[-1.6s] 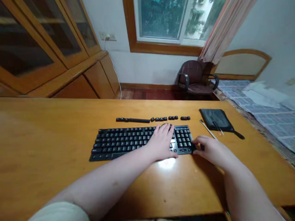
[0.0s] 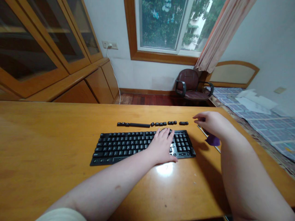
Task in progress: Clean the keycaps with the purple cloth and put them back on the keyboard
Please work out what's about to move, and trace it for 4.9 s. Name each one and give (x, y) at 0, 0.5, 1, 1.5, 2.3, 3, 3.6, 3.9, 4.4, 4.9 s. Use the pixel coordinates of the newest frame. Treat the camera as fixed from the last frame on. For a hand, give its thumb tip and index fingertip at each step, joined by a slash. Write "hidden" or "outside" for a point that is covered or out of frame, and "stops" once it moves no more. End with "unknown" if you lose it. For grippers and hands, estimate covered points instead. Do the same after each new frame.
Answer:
purple cloth: (212, 141) (199, 136) (207, 137) (182, 144) (175, 128) (169, 133) (168, 132) (171, 130) (169, 130) (172, 131)
small black keycap: (187, 123) (187, 123) (187, 121) (168, 131) (162, 127) (162, 127) (162, 128) (164, 127) (162, 124) (163, 125)
left hand: (178, 162)/(174, 131) (179, 162)/(174, 131) (177, 144)/(177, 133) (166, 127)/(169, 135) (162, 124)/(163, 130) (165, 127)/(166, 128) (164, 124)/(166, 127) (165, 126)/(164, 130) (165, 124)/(164, 125) (165, 125)/(164, 126)
right hand: (197, 121)/(195, 119) (189, 124)/(187, 121) (188, 123)/(188, 122) (170, 133)/(167, 131) (177, 121)/(168, 118) (163, 125)/(163, 125) (164, 130)/(162, 125) (170, 119)/(167, 119) (168, 123)/(163, 120) (173, 120)/(171, 121)

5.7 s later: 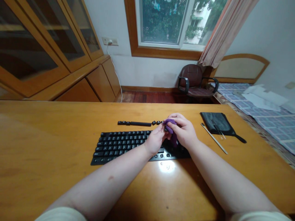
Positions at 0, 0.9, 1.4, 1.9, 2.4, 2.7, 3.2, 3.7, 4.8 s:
purple cloth: (172, 132) (187, 139) (195, 143) (197, 149) (194, 150) (194, 150) (207, 159) (202, 138) hidden
small black keycap: (165, 128) (177, 139) (181, 140) (190, 152) hidden hidden hidden hidden hidden
wide black keycap: (185, 122) (185, 122) (185, 122) (185, 122) (185, 122) (185, 122) (185, 122) (185, 122) (174, 131)
left hand: (168, 126)/(169, 129) (176, 135)/(177, 142) (180, 142)/(181, 138) (180, 163)/(180, 132) (180, 162)/(180, 132) unknown
right hand: (168, 123)/(165, 123) (180, 143)/(176, 137) (187, 143)/(185, 140) (196, 154)/(190, 149) (196, 155)/(190, 151) (195, 155)/(192, 153) (194, 156)/(193, 145) (190, 120)/(188, 115) (178, 134)/(174, 132)

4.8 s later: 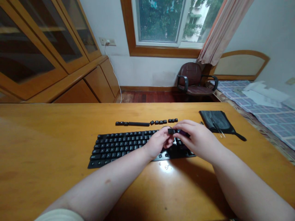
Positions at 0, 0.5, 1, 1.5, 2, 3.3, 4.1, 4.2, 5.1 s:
purple cloth: hidden hidden hidden (183, 133) (182, 140) (176, 142) (174, 147) (172, 148) (197, 136)
wide black keycap: (171, 131) (170, 133) (170, 130) (169, 133) (170, 135) (166, 133) (166, 133) (166, 135) (169, 133)
left hand: (171, 131)/(172, 136) (172, 131)/(171, 136) (171, 132)/(169, 129) (169, 133)/(169, 133) (172, 136)/(173, 136) (168, 136)/(166, 137) (168, 134)/(164, 135) (169, 136)/(168, 137) (170, 134)/(169, 134)
right hand: (176, 134)/(172, 131) (174, 136)/(170, 131) (176, 134)/(171, 129) (183, 128)/(179, 122) (173, 133)/(168, 133) (175, 132)/(177, 134) (177, 138)/(172, 134) (174, 136)/(171, 135) (203, 124)/(198, 128)

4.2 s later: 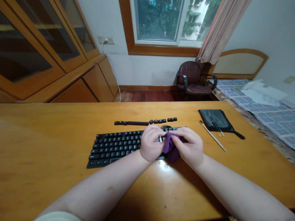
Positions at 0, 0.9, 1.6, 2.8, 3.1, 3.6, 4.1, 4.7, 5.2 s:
purple cloth: (171, 147) (196, 134) (202, 156) (209, 164) (210, 164) (210, 164) (204, 145) (197, 133) (187, 148)
wide black keycap: (165, 134) (168, 132) (186, 150) (183, 152) (184, 152) (184, 151) (184, 150) (184, 150) hidden
small black keycap: (175, 119) (175, 119) (175, 119) (175, 119) (175, 119) (175, 119) (175, 119) (179, 116) (172, 137)
left hand: (168, 135)/(167, 136) (169, 133)/(168, 133) (181, 148)/(181, 141) (179, 156)/(182, 153) (180, 158)/(183, 153) (180, 157)/(182, 152) (176, 162)/(177, 132) (178, 141)/(180, 137) (174, 131)/(175, 138)
right hand: (173, 135)/(170, 134) (202, 123)/(197, 127) (190, 151)/(189, 149) (187, 149)/(191, 149) (187, 149)/(194, 148) (187, 148)/(193, 148) (188, 122)/(187, 119) (181, 118)/(181, 117) (176, 138)/(176, 136)

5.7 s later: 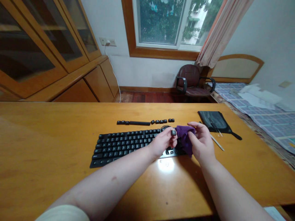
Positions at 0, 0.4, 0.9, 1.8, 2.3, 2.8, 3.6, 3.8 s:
purple cloth: (185, 138) (180, 140) (184, 144) (181, 142) (181, 143) (182, 141) (185, 149) (183, 150)
small black keycap: (173, 132) (173, 133) (177, 139) (177, 133) (177, 135) (178, 136) (173, 133) (176, 136)
left hand: (175, 131)/(174, 136) (174, 131)/(178, 133) (179, 138)/(177, 141) (178, 134)/(178, 136) (178, 134)/(178, 137) (178, 136)/(179, 140) (174, 132)/(172, 138) (176, 135)/(173, 142)
right hand: (189, 132)/(191, 127) (180, 136)/(176, 133) (181, 137)/(178, 137) (179, 137)/(179, 133) (182, 135)/(181, 134) (184, 132)/(180, 133) (184, 140)/(182, 136) (178, 140)/(176, 135)

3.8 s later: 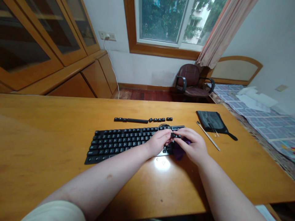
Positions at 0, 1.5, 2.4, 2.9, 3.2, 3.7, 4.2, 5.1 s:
purple cloth: (180, 149) (182, 161) (186, 137) (184, 136) (177, 137) (175, 136) (165, 131) (171, 132)
small black keycap: (173, 135) (172, 150) (170, 151) (170, 151) hidden hidden hidden hidden
small black keycap: (171, 119) (171, 119) (171, 119) (171, 116) (163, 122) (159, 121) (157, 120) (163, 126)
left hand: (173, 133)/(170, 141) (166, 134)/(167, 129) (166, 133)/(165, 134) (166, 128)/(170, 128) (162, 119)/(164, 126) (161, 120)/(161, 125) (158, 120)/(159, 122) (166, 125)/(169, 125)
right hand: (175, 138)/(173, 134) (175, 152)/(172, 151) (175, 120)/(173, 116) (173, 118)/(172, 117) (166, 124)/(165, 122) (168, 124)/(164, 121) (157, 124)/(161, 119) (165, 117)/(165, 118)

